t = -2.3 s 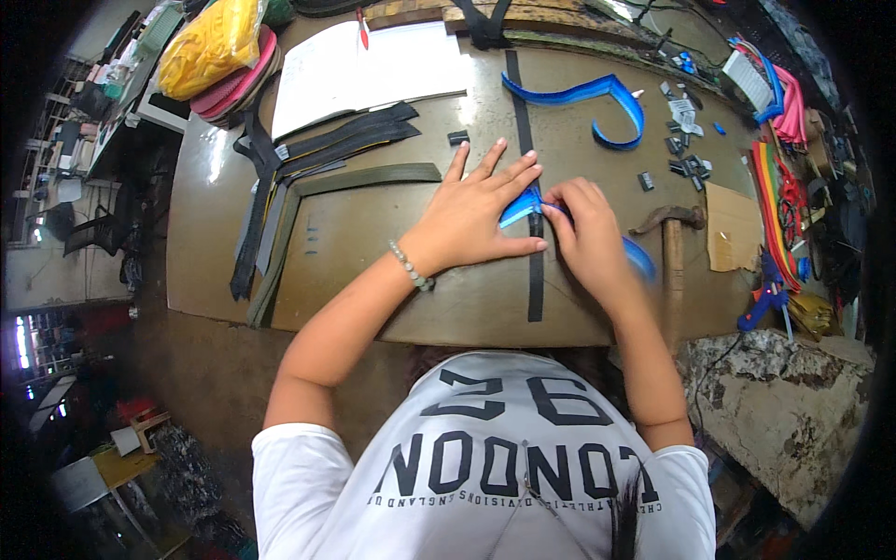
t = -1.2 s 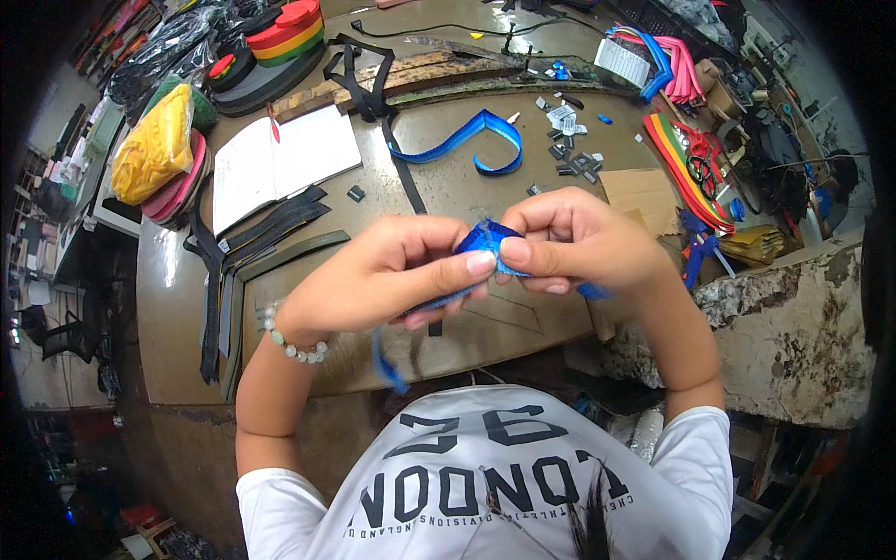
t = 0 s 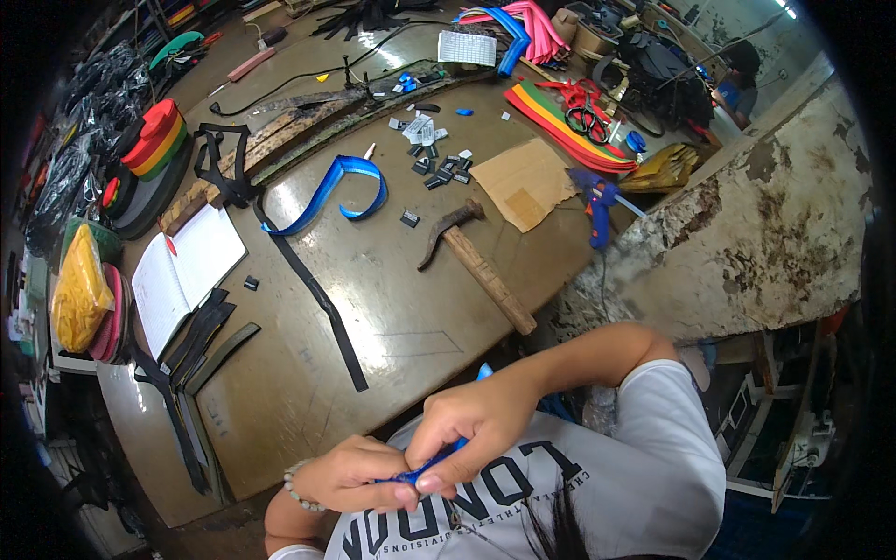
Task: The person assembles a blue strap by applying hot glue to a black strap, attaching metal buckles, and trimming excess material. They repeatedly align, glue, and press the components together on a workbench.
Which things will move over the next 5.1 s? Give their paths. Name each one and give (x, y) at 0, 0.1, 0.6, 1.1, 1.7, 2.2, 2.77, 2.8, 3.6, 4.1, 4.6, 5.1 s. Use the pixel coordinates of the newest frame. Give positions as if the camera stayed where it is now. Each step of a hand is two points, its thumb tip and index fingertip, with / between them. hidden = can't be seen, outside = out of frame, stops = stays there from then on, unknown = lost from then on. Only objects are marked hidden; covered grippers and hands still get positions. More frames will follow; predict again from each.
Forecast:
blue V-shaped webbing strap: (417, 476) (397, 478) (319, 380) (188, 367) (188, 399) (209, 396) (233, 392) (234, 394) (253, 402) (261, 404) stops
large black-handled scissors: (588, 122) (588, 122) (588, 122) (587, 93) (583, 59) (355, 395) (385, 399) (385, 399) (404, 418) (394, 426) stops
left hand: (406, 492)/(408, 491) (384, 487)/(391, 496) (286, 406)/(304, 390) (129, 374)/(204, 367) (134, 425)/(207, 407) (152, 410)/(224, 405) (177, 395)/(236, 401) (180, 399)/(236, 404) (197, 409)/(261, 406) (202, 411)/(265, 409) (197, 416)/(276, 407) (211, 406)/(266, 409)
right hand: (427, 486)/(447, 491) (407, 483)/(430, 500) (447, 167)/(448, 178) (594, 110)/(608, 114) (586, 55)/(557, 52) (389, 470)/(371, 436) (422, 477)/(388, 435) (419, 476)/(391, 436) (432, 467)/(412, 455) (420, 480)/(408, 454) (416, 492)/(420, 449) (407, 480)/(422, 446)

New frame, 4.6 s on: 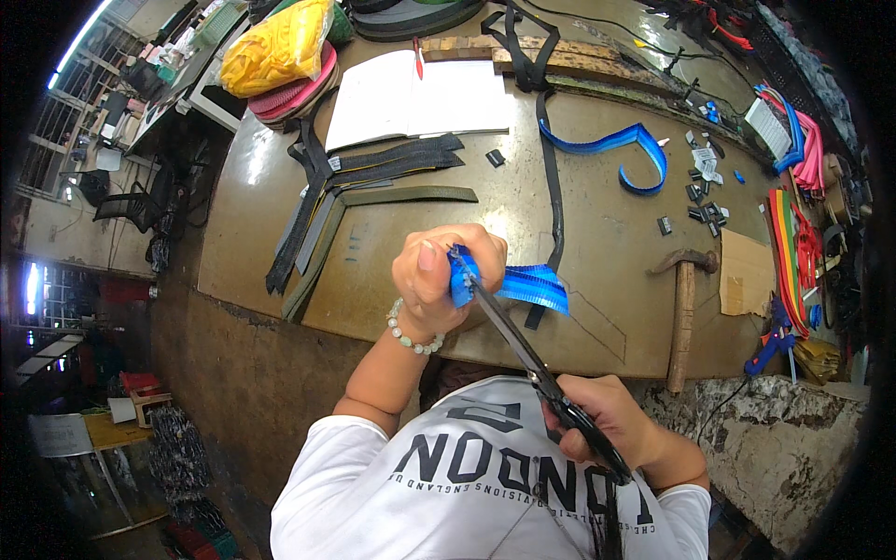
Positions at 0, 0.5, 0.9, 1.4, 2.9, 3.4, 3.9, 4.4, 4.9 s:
blue V-shaped webbing strap: (463, 274) (467, 275) (470, 279) (447, 270) (548, 236) (550, 244) (514, 287) (405, 176) (405, 176)
large black-handled scissors: (547, 385) (547, 383) (548, 384) (543, 384) (779, 237) stops
straight black strap: (556, 207) (556, 207) (556, 207) (556, 207) (556, 207) (556, 207) (556, 207) (557, 222) (514, 232)
left hand: (407, 241)/(478, 290) (432, 243)/(463, 283) (445, 246)/(467, 283) (414, 231)/(469, 273) (546, 247)/(543, 240) (549, 258)/(551, 232) (508, 276)/(506, 268) (521, 305)/(532, 282) (503, 362)/(510, 339)
right hand: (531, 457)/(554, 420) (531, 440)/(556, 419) (534, 436)/(557, 424) (528, 437)/(547, 418) (571, 257)/(567, 249) (561, 263)/(558, 261) (574, 305)/(578, 290) (562, 214)/(558, 197) (515, 212)/(522, 183)

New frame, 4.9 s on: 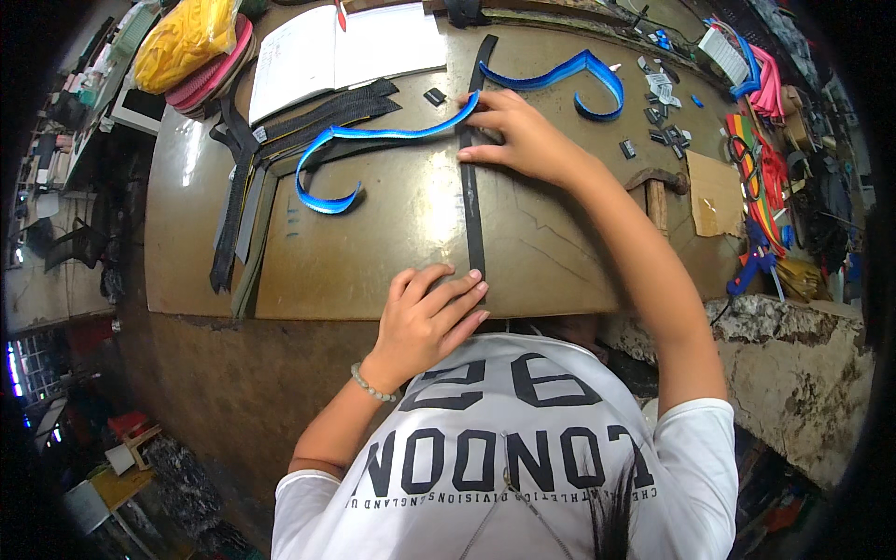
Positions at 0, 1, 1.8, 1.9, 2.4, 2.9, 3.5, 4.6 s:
blue V-shaped webbing strap: (335, 133) (335, 133) (335, 133) (335, 133) (335, 133) (344, 129) (384, 178) (459, 170)
blue hot glue gun: (756, 256) (604, 203) (547, 154) (545, 182) (738, 215) stops
left hand: (477, 315)/(480, 289) (479, 322)/(482, 301) (479, 324)/(483, 302) (479, 324)/(483, 303) (486, 323)/(487, 301) (490, 321)/(490, 301) (482, 318)/(484, 301) (443, 198)/(432, 185)
right hand: (464, 151)/(467, 121) (617, 219)/(637, 187) (536, 177)/(557, 153) (551, 204)/(554, 162) (710, 228)/(700, 253) (364, 143)/(366, 126) (394, 194)/(381, 169) (468, 194)/(453, 160)

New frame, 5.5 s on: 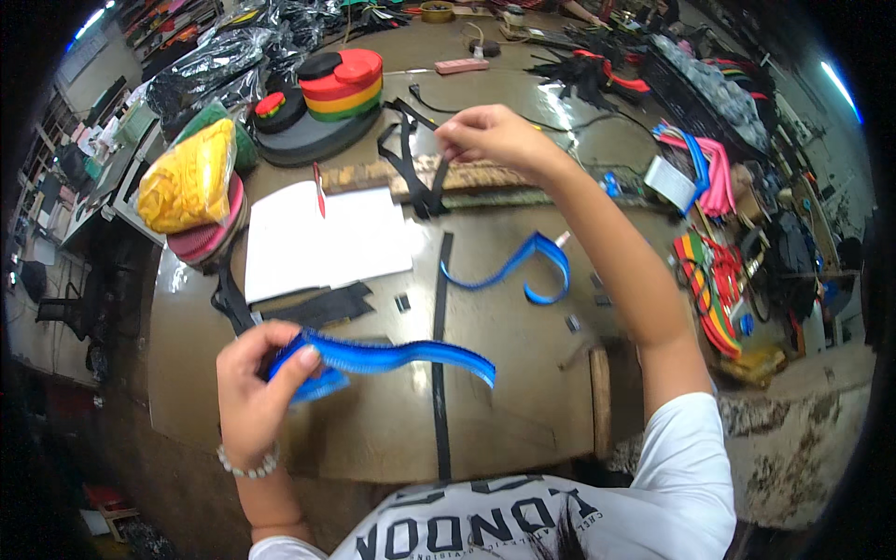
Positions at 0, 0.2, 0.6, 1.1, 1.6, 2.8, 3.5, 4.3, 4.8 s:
blue V-shaped webbing strap: (319, 350) (317, 304) (286, 285) (301, 263) (426, 45) (567, 168) stops
black power plug with cord: (416, 91) (416, 92) (432, 73) (461, 72) (447, 58) stops
left hand: (317, 350)/(310, 348) (312, 307)/(307, 309) (272, 287)/(272, 291) (270, 253)/(284, 274) (414, 57)/(417, 72) (561, 171)/(552, 181) (561, 175)/(550, 183) (562, 172)/(550, 179) (556, 178)/(544, 181)
right hand: (443, 135)/(439, 152) (427, 106)/(434, 100) (440, 74)/(442, 74) (460, 65)/(466, 60) (452, 25)/(443, 43) (573, 170)/(567, 182) (569, 175)/(570, 184) stops

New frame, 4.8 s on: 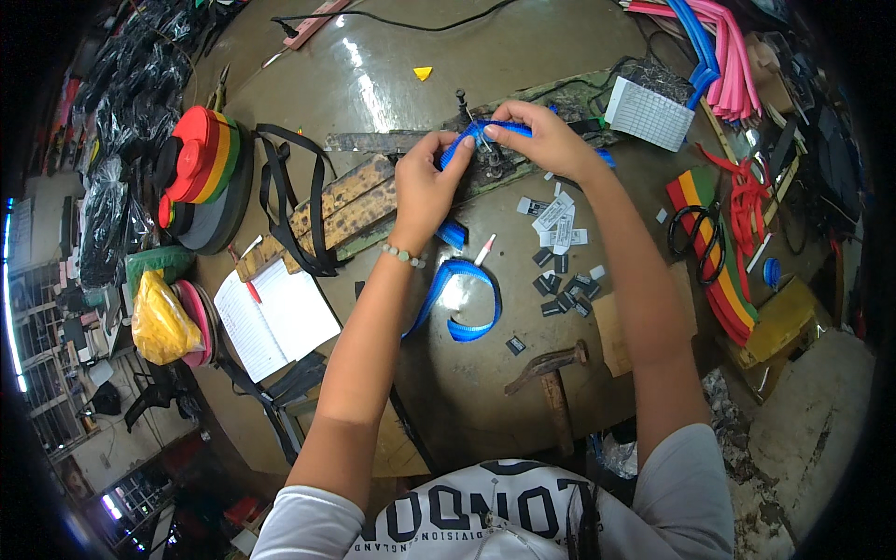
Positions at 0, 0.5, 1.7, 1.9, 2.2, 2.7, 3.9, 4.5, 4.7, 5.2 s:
blue V-shaped webbing strap: (476, 132) (475, 132) (475, 134) (475, 134) (476, 132) (477, 135) (477, 132) (381, 429) (358, 511) (460, 410)
left hand: (469, 142)/(458, 145) (467, 142)/(458, 145) (470, 140)/(466, 150) (471, 140)/(466, 151) (470, 142)/(463, 151) (468, 146)/(459, 151) (470, 141)/(463, 148) (347, 80)/(352, 67) (393, 535)/(365, 510) (454, 418)/(445, 406)

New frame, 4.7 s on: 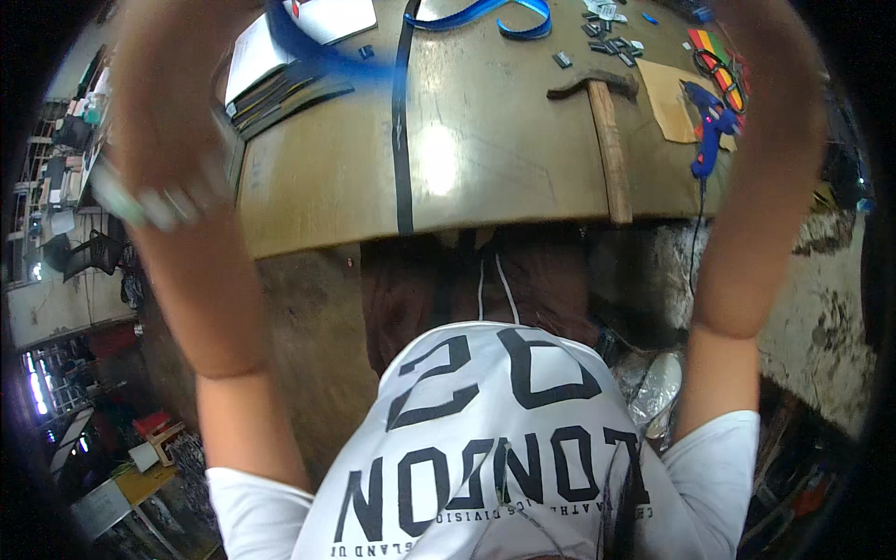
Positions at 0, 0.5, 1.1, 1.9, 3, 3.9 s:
blue V-shaped webbing strap: (301, 39) (473, 149) (475, 152) (477, 154) (476, 155) (487, 157)
left hand: outside (461, 159)/(453, 140) (463, 165)/(460, 148) (467, 170)/(463, 152) (462, 172)/(462, 154) (461, 175)/(474, 142)

